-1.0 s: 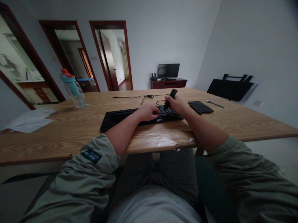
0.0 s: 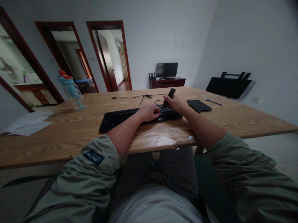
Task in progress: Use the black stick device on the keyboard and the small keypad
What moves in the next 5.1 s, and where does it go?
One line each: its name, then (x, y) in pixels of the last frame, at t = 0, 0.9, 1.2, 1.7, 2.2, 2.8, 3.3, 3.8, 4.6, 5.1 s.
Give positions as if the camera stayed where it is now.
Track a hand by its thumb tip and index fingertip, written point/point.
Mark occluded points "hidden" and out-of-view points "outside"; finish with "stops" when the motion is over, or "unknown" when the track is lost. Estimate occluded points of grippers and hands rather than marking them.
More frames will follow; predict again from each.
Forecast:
black stick-shaped keycap puller: (169, 97) (170, 97) (169, 98) (167, 96) (168, 97) (166, 97) (162, 96) (169, 94) (180, 89) (203, 94)
left hand: (159, 114)/(159, 115) (159, 114)/(157, 117) (158, 115)/(159, 117) (158, 114)/(158, 115) (123, 100)/(122, 103) (120, 102)/(119, 105) (123, 106)/(122, 110) stops
right hand: (164, 96)/(164, 102) (162, 99)/(165, 103) (161, 102)/(165, 105) (161, 100)/(162, 103) (160, 100)/(164, 102) (157, 99)/(160, 102) (155, 100)/(158, 103) unknown

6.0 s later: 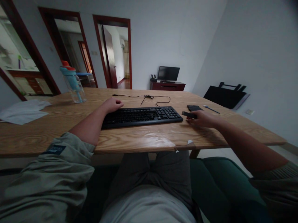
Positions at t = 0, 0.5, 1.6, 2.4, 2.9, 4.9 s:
black stick-shaped keycap puller: (190, 115) (191, 113) (214, 111) (209, 113) (207, 112) (167, 96)
small black keycap: (188, 119) hidden (209, 118) (204, 119) (204, 118) hidden
left hand: (124, 105)/(122, 108) (124, 105)/(122, 108) (124, 105)/(122, 108) (125, 105)/(122, 108) (124, 105)/(122, 108) (153, 135)/(167, 116)
right hand: (187, 121)/(186, 119) (186, 119)/(191, 121) (210, 117)/(210, 118) (205, 120)/(205, 119) (204, 118)/(204, 117) (159, 102)/(162, 103)

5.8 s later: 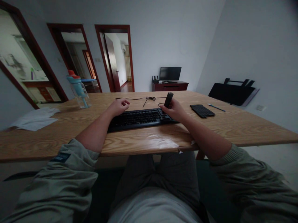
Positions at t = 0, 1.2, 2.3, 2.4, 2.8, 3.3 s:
black stick-shaped keycap puller: (168, 100) (173, 98) (176, 105) stops
left hand: (128, 106)/(129, 105) (130, 107)/(132, 107) (158, 119)/(158, 120) stops
right hand: (161, 106)/(164, 105) (165, 102)/(169, 104) (165, 112)/(167, 111) stops

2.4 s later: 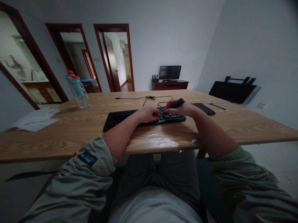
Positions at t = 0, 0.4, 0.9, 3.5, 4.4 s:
black stick-shaped keycap puller: (176, 104) (176, 103) (176, 103) hidden (175, 95)
left hand: (158, 119)/(158, 119) (157, 119)/(158, 120) (157, 118)/(158, 120) (125, 102)/(123, 106) (126, 107)/(123, 112)

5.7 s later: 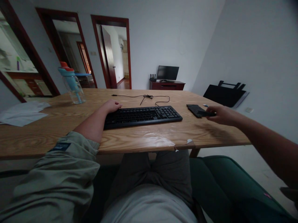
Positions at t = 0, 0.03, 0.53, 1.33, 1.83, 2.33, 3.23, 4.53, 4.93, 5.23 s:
black stick-shaped keycap puller: (209, 114) (210, 115) (212, 116) (210, 115) (211, 112) (211, 113) (209, 114) (206, 112) (208, 98) (174, 85)

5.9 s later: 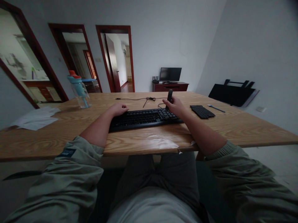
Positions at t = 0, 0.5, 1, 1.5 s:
left hand: (128, 109)/(127, 112) (129, 110)/(128, 112) (150, 112)/(150, 112) (159, 116)/(159, 117)
right hand: (163, 100)/(166, 103) (165, 102)/(168, 104) (163, 105)/(167, 107) (164, 107)/(167, 107)

